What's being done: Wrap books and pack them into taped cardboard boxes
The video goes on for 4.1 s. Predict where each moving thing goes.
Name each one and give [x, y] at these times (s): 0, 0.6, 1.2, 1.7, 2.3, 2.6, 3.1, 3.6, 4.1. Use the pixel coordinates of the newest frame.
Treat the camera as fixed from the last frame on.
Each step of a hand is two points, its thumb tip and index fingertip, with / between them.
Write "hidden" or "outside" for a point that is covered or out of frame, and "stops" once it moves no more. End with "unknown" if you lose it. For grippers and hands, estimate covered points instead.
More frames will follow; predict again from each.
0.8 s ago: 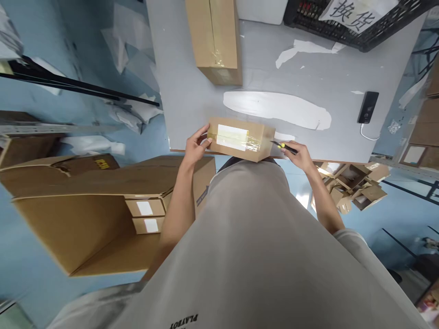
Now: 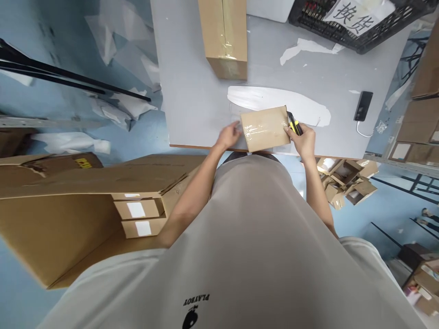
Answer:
black and yellow utility knife: [294, 124] [257, 141] [250, 141] [252, 151] [299, 142] [295, 146] [291, 139] [288, 139] [289, 147]
left hand: [244, 132]/[242, 124] [248, 122]/[247, 115] [249, 122]/[248, 116] [248, 126]/[248, 118] [247, 120]/[245, 110] [279, 135]/[281, 125] [282, 138]/[283, 127] stops
right hand: [285, 124]/[289, 131] [257, 146]/[254, 141] [250, 143]/[247, 138] [252, 156]/[249, 153] [291, 142]/[290, 144] [288, 142]/[287, 148] [289, 141]/[289, 127] [288, 143]/[289, 130] [286, 150]/[289, 142]

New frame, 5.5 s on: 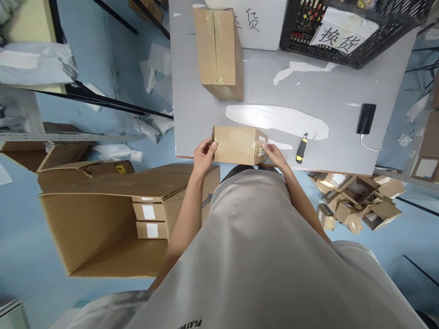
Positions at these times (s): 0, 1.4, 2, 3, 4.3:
small cardboard box with white label: [239, 145] [252, 136] [246, 137] [242, 140] [244, 142]
left hand: [216, 141]/[216, 139] [231, 135]/[231, 128] [246, 146]/[246, 135] [243, 161]/[247, 159] [241, 152]/[243, 131]
right hand: [262, 143]/[264, 145] [267, 143]/[275, 125] [277, 138]/[281, 129] [272, 112]/[276, 108] [261, 143]/[256, 138]

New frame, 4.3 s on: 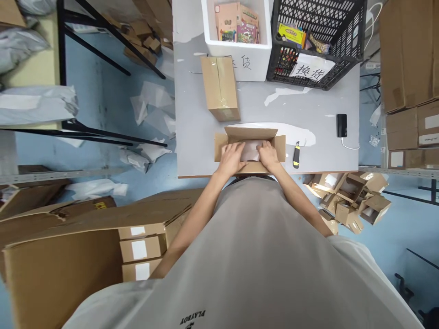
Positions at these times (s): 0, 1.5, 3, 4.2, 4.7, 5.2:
thin pink book: hidden [257, 151] [252, 137] [220, 137] [243, 126] [263, 133]
white wrapping sheet: [250, 151] [278, 94] [331, 145] stops
left hand: [246, 162]/[246, 144] [249, 140]/[251, 139] [239, 136]/[241, 136] [205, 146]/[216, 146] [240, 147]/[239, 144] [250, 145]/[250, 141]
right hand: [262, 152]/[256, 149] [280, 106]/[285, 100] [257, 138]/[261, 141] [226, 141]/[230, 145] [238, 153]/[241, 134] [277, 137]/[265, 130]

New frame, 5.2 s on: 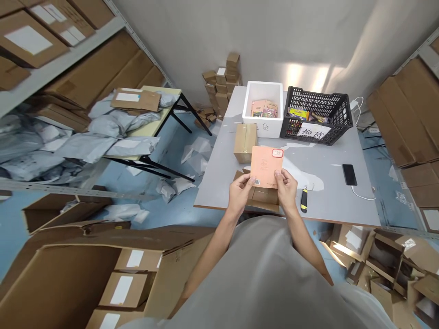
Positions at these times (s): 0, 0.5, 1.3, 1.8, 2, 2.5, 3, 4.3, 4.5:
thin pink book: [266, 167] [267, 159] [264, 162] [274, 166] [273, 168] [266, 166] [269, 169] [270, 172] [253, 181]
left hand: [256, 175]/[257, 175] [266, 178]/[267, 172] [256, 170]/[255, 171] [259, 173]/[258, 169] [258, 176]/[261, 175] [256, 176]/[256, 174] [257, 175]/[254, 167] [263, 174]/[262, 172] [257, 166]/[263, 173]
right hand: [276, 170]/[269, 167] [261, 175]/[264, 165] [280, 169]/[278, 162] [282, 170]/[276, 171] [279, 171]/[274, 172] [276, 172]/[278, 164] [277, 174]/[271, 173] [279, 179]/[275, 175] [259, 195]/[251, 191]

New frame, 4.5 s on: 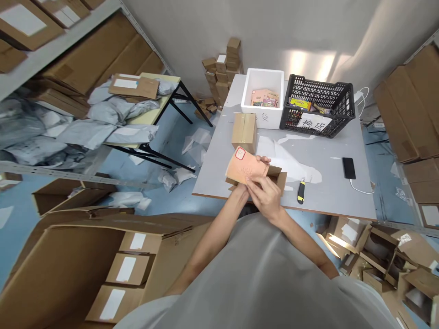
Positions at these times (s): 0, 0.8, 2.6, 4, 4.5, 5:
thin pink book: [246, 168] [265, 148] [265, 98] stops
white wrapping sheet: [274, 154] hidden [287, 146] [255, 177] [250, 177] [250, 177]
left hand: [250, 154]/[257, 161] [254, 142]/[255, 139] [283, 145]/[288, 149] [251, 179]/[257, 174] [225, 168]/[227, 168] [233, 167]/[239, 175]
right hand: [251, 183]/[244, 179] [267, 143]/[267, 139] [295, 143]/[291, 150] [262, 178]/[261, 180] [293, 179]/[293, 183] [280, 183]/[279, 185]

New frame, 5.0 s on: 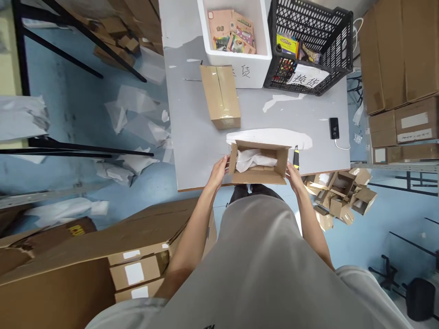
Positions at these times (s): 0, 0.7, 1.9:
small cardboard box with white label: [259, 163] [347, 182] [363, 183]
white wrapping sheet: [252, 160] [331, 176] hidden
left hand: [229, 153]/[235, 159] [330, 168]/[327, 166] [338, 182]/[338, 180]
right hand: [286, 161]/[280, 162] [366, 190]/[356, 188] [364, 192]/[355, 189]

